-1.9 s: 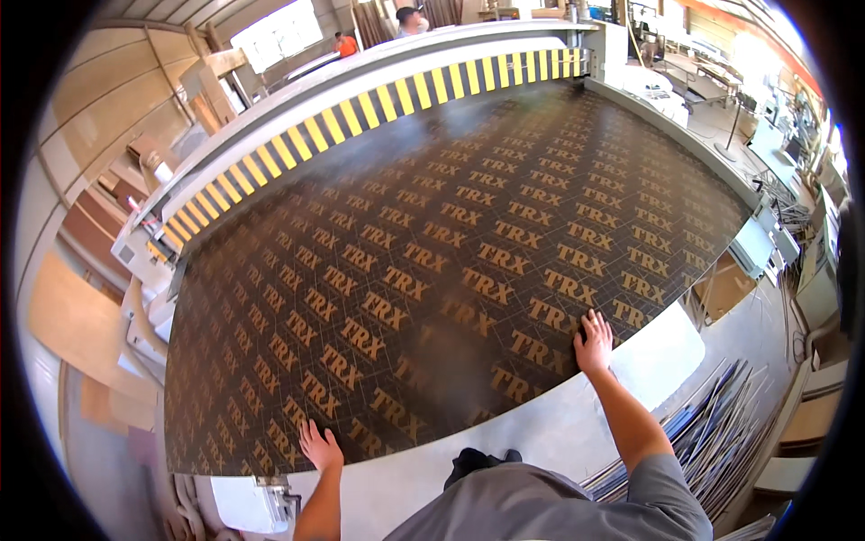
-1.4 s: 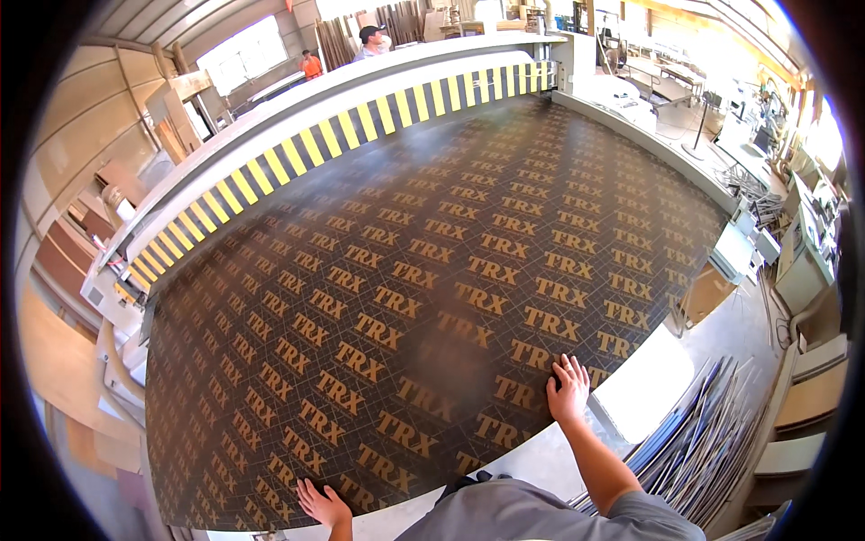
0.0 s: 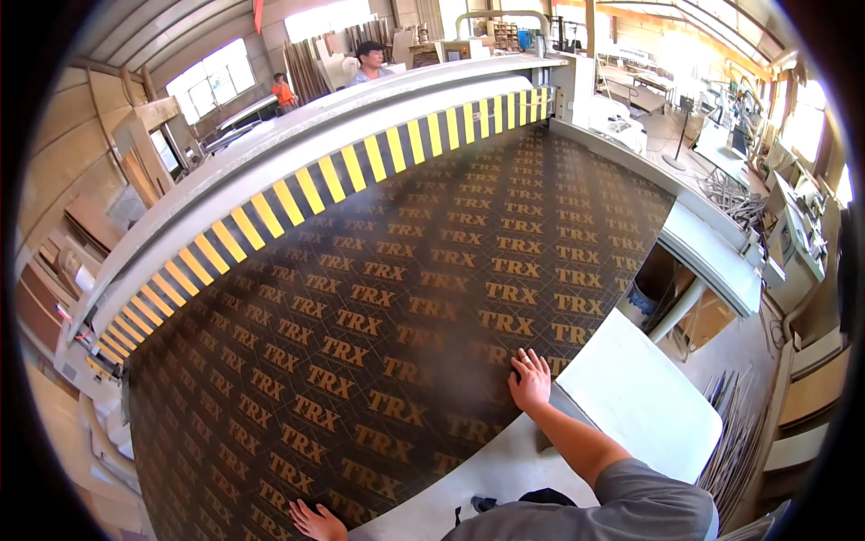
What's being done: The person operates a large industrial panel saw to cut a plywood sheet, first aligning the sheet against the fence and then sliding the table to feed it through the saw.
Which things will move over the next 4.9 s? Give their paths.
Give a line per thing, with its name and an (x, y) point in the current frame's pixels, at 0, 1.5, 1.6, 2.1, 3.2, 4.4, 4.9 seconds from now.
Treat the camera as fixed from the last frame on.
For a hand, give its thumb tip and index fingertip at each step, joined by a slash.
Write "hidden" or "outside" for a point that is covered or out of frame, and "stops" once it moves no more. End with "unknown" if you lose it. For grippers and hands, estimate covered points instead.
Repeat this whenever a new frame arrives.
dark TRX-printed plywood sheet: (385, 304) (263, 290) (261, 295) (233, 323) (287, 303) (319, 224) hidden
left hand: (317, 501)/(297, 498) (288, 424)/(269, 420) (286, 423)/(267, 420) (250, 455)/(235, 455) (260, 460)/(250, 465) (219, 331)/(209, 337) (260, 314)/(252, 308)

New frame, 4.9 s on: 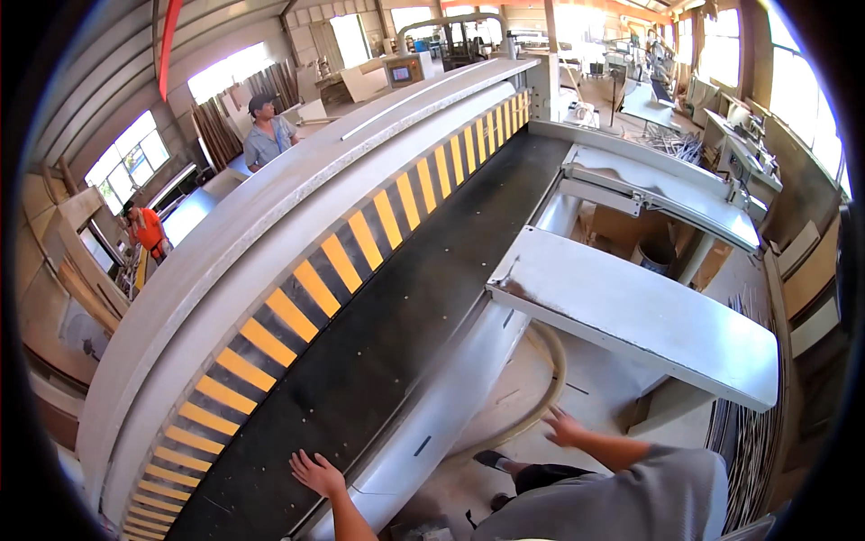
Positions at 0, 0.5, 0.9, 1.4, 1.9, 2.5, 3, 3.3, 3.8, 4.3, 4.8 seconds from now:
dark TRX-printed plywood sheet: hidden hidden hidden hidden hidden hidden (328, 449) (328, 449) (328, 449) (368, 331) (435, 248)
left hand: (317, 455)/(301, 450) (489, 467)/(475, 455) (712, 392)/(704, 396) (712, 331)/(704, 317) (708, 341)/(701, 332) (719, 352)/(714, 351) (727, 361)/(720, 370) (704, 346)/(696, 354) (581, 321)/(566, 334) (432, 336)/(415, 356) (496, 248)/(477, 261)
right hand: (547, 436)/(544, 418) (661, 537)/(660, 535) outside (751, 492)/(753, 488) (785, 384)/(784, 379) (752, 276)/(747, 274) (706, 239)/(700, 235) (663, 216)/(657, 210) (600, 187)/(598, 179) (612, 189)/(612, 179) (618, 189)/(617, 179)

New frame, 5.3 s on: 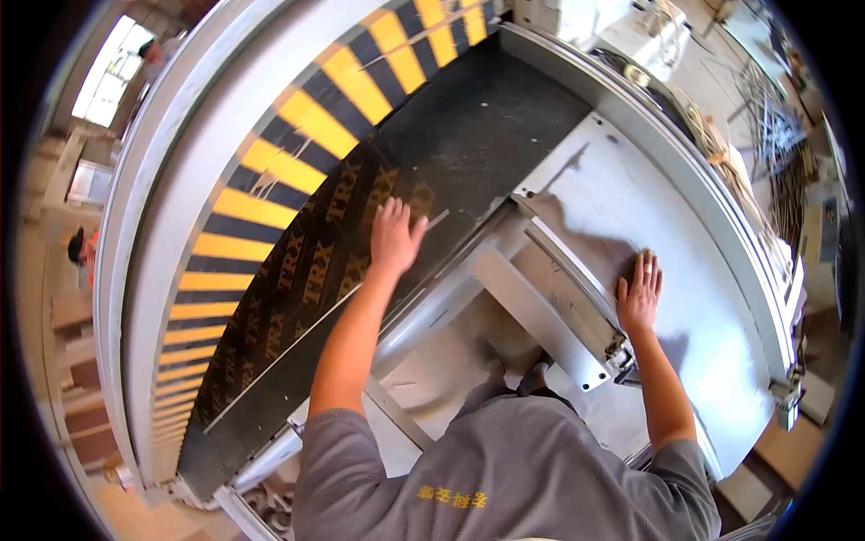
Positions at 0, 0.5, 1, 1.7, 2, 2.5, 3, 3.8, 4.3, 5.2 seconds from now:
dark TRX-printed plywood sheet: (304, 277) (366, 169) (390, 121) (369, 117) (371, 120) (379, 138) (147, 42) stops
long thin plywood offcut strip: (99, 333) (99, 333) (99, 333) (99, 333) (99, 333) (99, 333) (99, 333) (99, 333) (99, 333) (97, 137)
left hand: (428, 221)/(410, 208) (430, 147)/(411, 122) (445, 96)/(427, 78) (433, 90)/(418, 72) (432, 85)/(418, 69) (440, 80)/(425, 84) (485, 218)/(475, 193) (330, 366)/(318, 360) (103, 349)/(95, 350) (98, 158)/(98, 165)
right hand: (629, 282)/(647, 256) (624, 294)/(647, 263) (621, 305)/(644, 271) (620, 306)/(642, 275) (623, 302)/(644, 273) (620, 297)/(643, 264) (628, 281)/(647, 254) unknown

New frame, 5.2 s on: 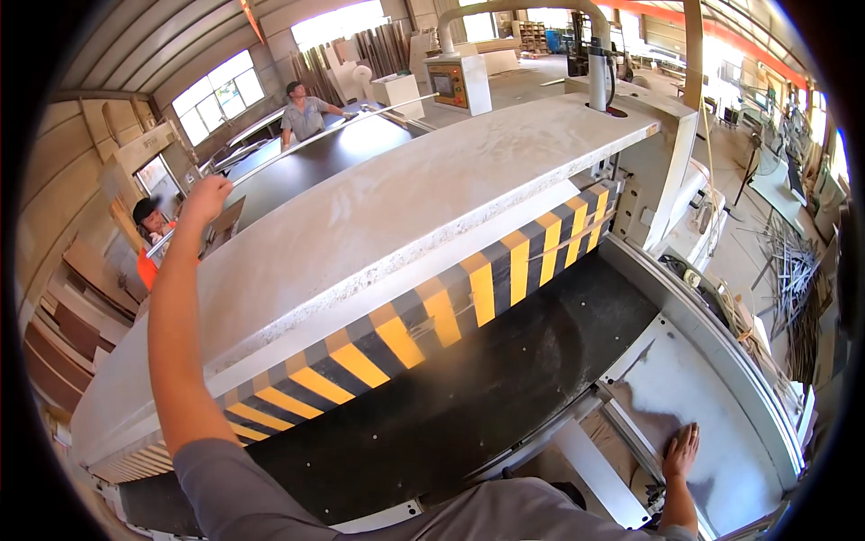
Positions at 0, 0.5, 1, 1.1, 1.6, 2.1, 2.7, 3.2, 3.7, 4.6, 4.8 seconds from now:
long thin plywood offcut strip: (257, 169) (319, 130) (332, 125) (334, 126) (334, 122) (336, 126) (316, 126) (314, 127) (306, 128) (317, 128) (309, 129)
left hand: (232, 185)/(226, 192) (297, 141)/(291, 146) (310, 135)/(302, 138) (311, 136)/(303, 139) (312, 133)/(305, 136) (308, 136)/(300, 138) (278, 143)/(274, 147) (276, 145)/(270, 150) (270, 147)/(264, 151) (279, 145)/(277, 152) (268, 143)/(261, 149)

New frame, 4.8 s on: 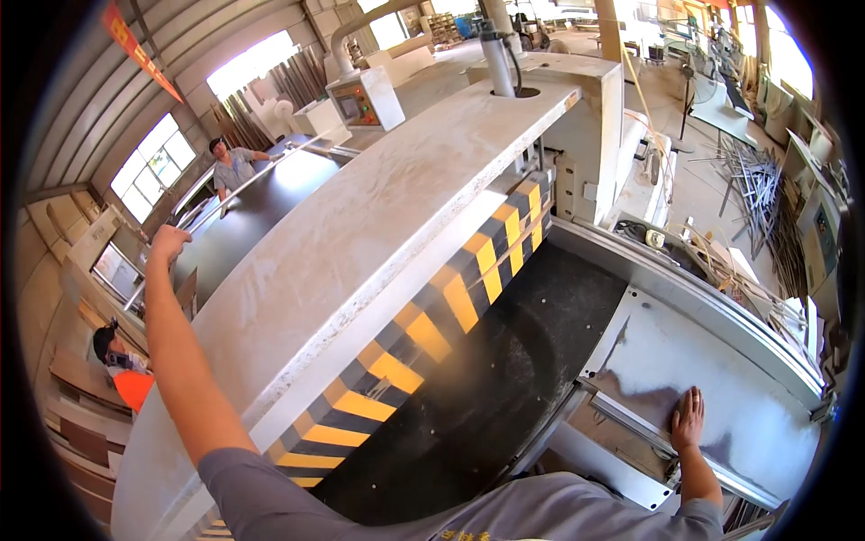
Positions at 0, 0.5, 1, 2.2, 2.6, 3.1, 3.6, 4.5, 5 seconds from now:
long thin plywood offcut strip: (212, 211) (194, 247) (214, 266) hidden hidden hidden hidden hidden hidden
left hand: (184, 234)/(180, 240) (124, 323)/(124, 335) (137, 422)/(137, 416) (297, 528)/(284, 530) (349, 524)/(332, 526) (355, 526)/(337, 527) (360, 526)/(341, 527) outside outside
right hand: (679, 415)/(691, 389) (679, 413)/(693, 390) (676, 409)/(690, 387) (700, 389)/(717, 370) (703, 388)/(719, 372) (704, 385)/(718, 370) (705, 385)/(719, 371) (709, 386)/(721, 371) (711, 380)/(723, 365)

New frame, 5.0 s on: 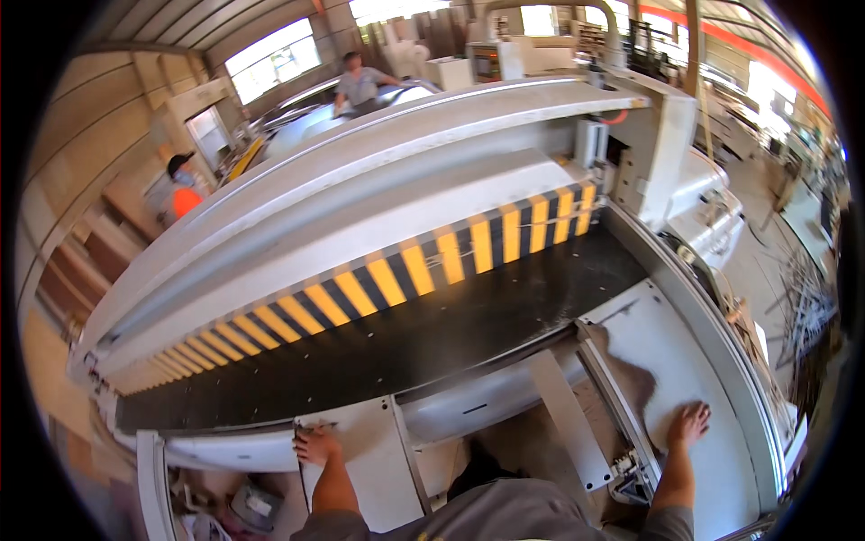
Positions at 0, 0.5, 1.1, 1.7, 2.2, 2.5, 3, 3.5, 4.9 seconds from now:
long thin plywood offcut strip: hidden hidden hidden hidden hidden hidden hidden (417, 294) (464, 455)
left hand: (317, 426)/(298, 430) (316, 427)/(299, 433) (317, 427)/(298, 432) (317, 427)/(298, 432) (324, 427)/(307, 423) (389, 378)/(385, 365) (438, 335)/(439, 320) (440, 321)/(440, 304) unknown

